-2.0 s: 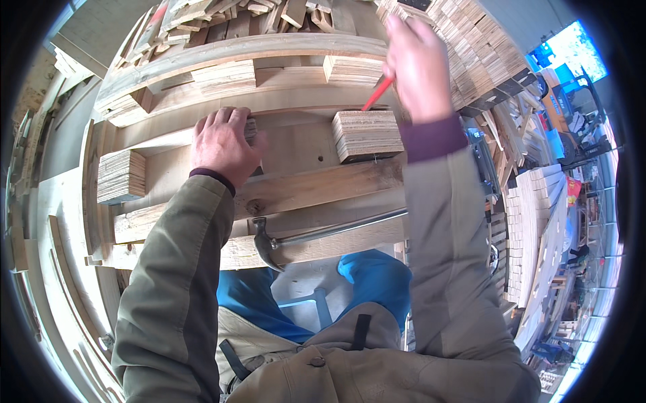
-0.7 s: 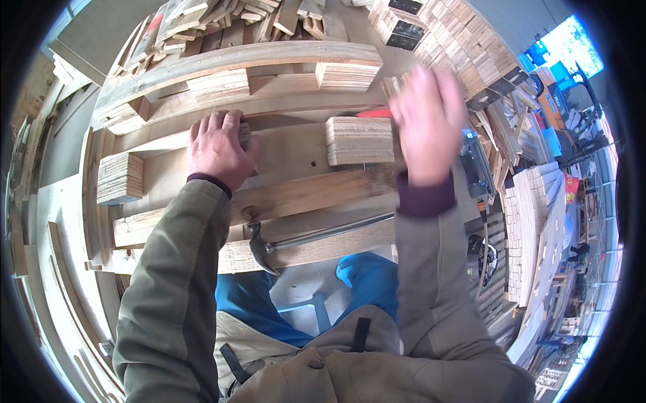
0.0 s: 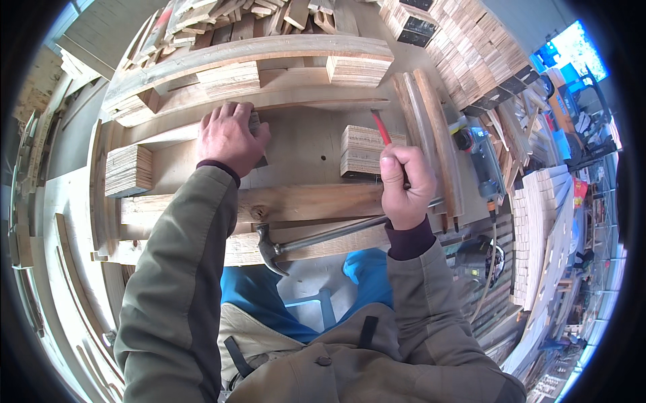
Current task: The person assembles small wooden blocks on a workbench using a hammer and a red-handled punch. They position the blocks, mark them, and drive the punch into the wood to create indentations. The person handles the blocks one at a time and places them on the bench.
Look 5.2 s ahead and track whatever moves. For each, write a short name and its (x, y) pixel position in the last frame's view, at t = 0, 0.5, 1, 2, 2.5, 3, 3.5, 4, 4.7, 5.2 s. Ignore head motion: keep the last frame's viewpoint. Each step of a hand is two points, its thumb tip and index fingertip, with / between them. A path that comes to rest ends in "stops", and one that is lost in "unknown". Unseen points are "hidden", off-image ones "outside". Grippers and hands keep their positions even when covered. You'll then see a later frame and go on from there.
red metal pry bar: (387, 139) (411, 132) (398, 133) (243, 83) (233, 89) (237, 78) (202, 156) (225, 151) (225, 151) (277, 116)
long wooden slat: (264, 107) (239, 114) (239, 114) (235, 116) (232, 118) (230, 121) (230, 117) (225, 118) (226, 118) (245, 110)
layered plywood block: (128, 170) (128, 170) (138, 170) (146, 176) stops
layered plywood block: (251, 138) (238, 146) (238, 146) (238, 146) (238, 146) (238, 146) (231, 171) (243, 169) (240, 171) (246, 169)
left hand: (262, 126)/(248, 109) (260, 120)/(240, 101) (146, 159)/(136, 136) (155, 164)/(146, 149) unknown
right hand: (382, 157)/(387, 162) (443, 106)/(434, 118) (440, 97)/(431, 109) outside/(271, 16) outside/(246, 22) outside/(224, 17) (195, 158)/(212, 165) (226, 154)/(238, 161) (227, 151)/(238, 156) (337, 47)/(327, 71)

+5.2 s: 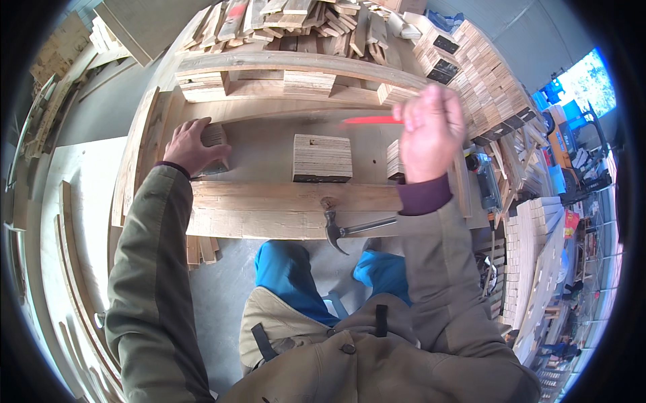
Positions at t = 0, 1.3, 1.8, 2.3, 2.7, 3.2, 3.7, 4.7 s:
red metal pry bar: (389, 120) (464, 245) (462, 255) (460, 263) (460, 273) (449, 265) (444, 257) (425, 232)
long wooden slat: (323, 112) (327, 139) (189, 50) (160, 170) (144, 153) (142, 145) (194, 138) (192, 139)
layered plywood block: (212, 148) (207, 183) (175, 209) (213, 190) (205, 194) (204, 193) (249, 196) (275, 198)
left hand: (222, 153)/(206, 119) (209, 212)/(195, 165) (180, 223)/(138, 197) (196, 226)/(178, 219) (182, 200)/(167, 196) (172, 171)/(172, 180) (214, 169)/(200, 162) (239, 153)/(232, 166)
right hand: (434, 90)/(424, 102) (513, 224)/(502, 233) (507, 234)/(498, 241) (503, 245)/(494, 253) (504, 254)/(495, 262) (491, 243)/(483, 250) (486, 232)/(479, 242) (501, 210)/(488, 209)

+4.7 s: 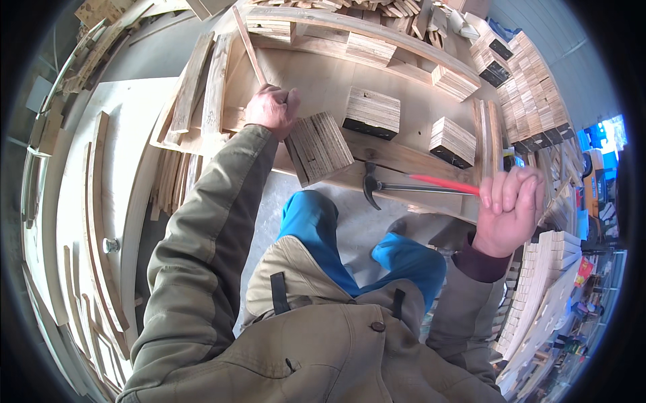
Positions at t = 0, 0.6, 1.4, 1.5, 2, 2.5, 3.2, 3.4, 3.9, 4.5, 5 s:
red metal pry bar: (462, 187) (305, 145) (331, 133) (333, 131) (343, 127) (273, 145) (283, 107) (287, 92) (264, 133) (259, 126) (247, 110)
steel claw hammer: (416, 188) (416, 188) (416, 188) (416, 188) (416, 188) (416, 188) (416, 188) (416, 188) (411, 181) (392, 192) (390, 221)
layered plywood block: (320, 147) (331, 148) (336, 148) (337, 148) (340, 148) (328, 149) (327, 158) stops
left hand: (296, 93)/(287, 106) (294, 105)/(293, 106) (299, 105)/(296, 105) (297, 103)/(295, 107) (296, 106)/(295, 108) (292, 106)/(292, 107) (275, 151)/(274, 87) (315, 121)/(299, 66) (242, 84)/(250, 119) (264, 91)/(264, 117) (255, 72)/(263, 82)
right hand: (533, 180)/(522, 176) (392, 117)/(367, 95) (200, 143)/(218, 147) (181, 168)/(200, 168) (408, 62)/(394, 70) (183, 169)/(191, 164) (247, 76)/(256, 81) (238, 100)/(263, 64) (424, 194)/(431, 177) (412, 206)/(413, 202) (404, 243)/(405, 238)

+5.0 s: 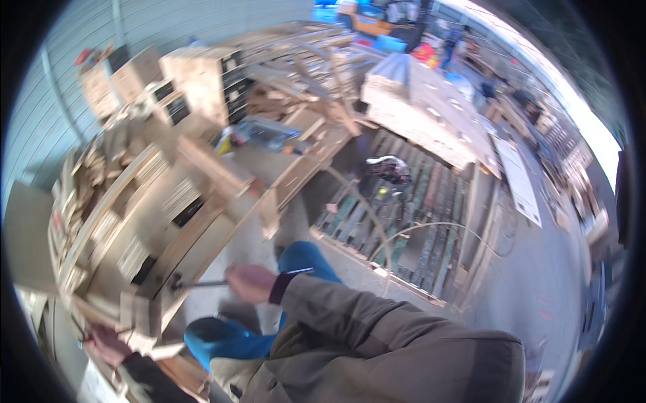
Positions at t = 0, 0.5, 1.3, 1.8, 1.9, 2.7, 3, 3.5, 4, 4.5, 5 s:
red metal pry bar: (103, 338) (93, 312) (96, 315) (96, 314) (98, 315) (99, 315) (100, 316) (99, 317) (101, 318) (102, 318) (105, 325)
steel claw hammer: (227, 283) (199, 253) (113, 263) (99, 270) (105, 269) (101, 199) (117, 283) (108, 198) (115, 147) (104, 168) (122, 285)
left hand: (85, 320)/(92, 319) (92, 296)/(105, 303) (96, 298)/(107, 307) (97, 298)/(108, 306) (98, 298)/(110, 307) (99, 299)/(111, 309) (100, 299)/(112, 308) stops
right hand: (238, 286)/(235, 283) (216, 285)/(199, 267) (129, 295)/(97, 286) (113, 304)/(76, 293) (122, 297)/(85, 292) (95, 283)/(60, 256) (129, 304)/(98, 291) (101, 292)/(66, 263) (95, 270)/(61, 220) (94, 266)/(55, 239) (136, 302)/(103, 303)

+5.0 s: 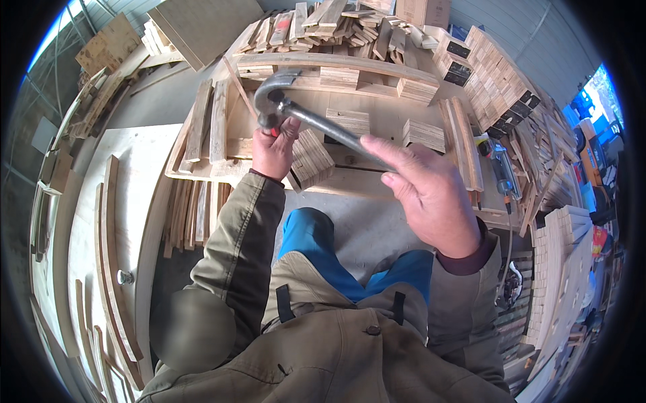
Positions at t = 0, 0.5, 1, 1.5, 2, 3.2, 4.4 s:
steel claw hammer: (338, 132) (374, 87) (544, 85) (451, 74) (322, 165) (326, 147) (396, 162)
left hand: (298, 117)/(297, 134) (298, 117)/(294, 137) (296, 119)/(292, 138) (294, 119)/(291, 138) (294, 120)/(289, 139) (287, 119)/(289, 134) (274, 97)/(278, 120)
right hand: (393, 174)/(371, 136) (404, 163)/(397, 116) (497, 120)/(534, 65) (444, 118)/(463, 60) (381, 187)/(353, 157) (379, 184)/(360, 150) (407, 173)/(408, 165)

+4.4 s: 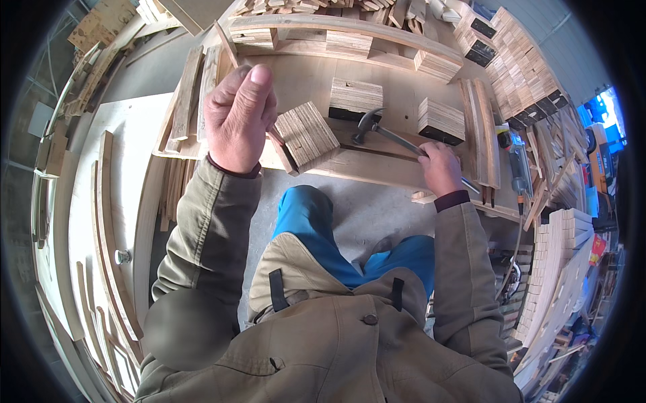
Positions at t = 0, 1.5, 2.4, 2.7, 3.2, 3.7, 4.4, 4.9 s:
red metal pry bar: (264, 131) (249, 117) (227, 151) (224, 148) (211, 179) (291, 217) (354, 237) (370, 209)
long wooden slat: (231, 54) (255, 96) (250, 114) (245, 103) stops
left hand: (259, 72)/(266, 101) (191, 130)/(218, 148) (155, 143)/(173, 159) (160, 137)/(179, 154) (143, 157)/(164, 179) (232, 159)/(246, 195) (351, 193)/(353, 208) (314, 180)/(320, 171)
right hand: (420, 158)/(422, 150) (297, 126)/(301, 107) (297, 125)/(302, 108) (298, 125)/(303, 108) (300, 121)/(307, 101) (343, 235)/(348, 215) (354, 256)/(357, 253) (378, 241)/(382, 244)

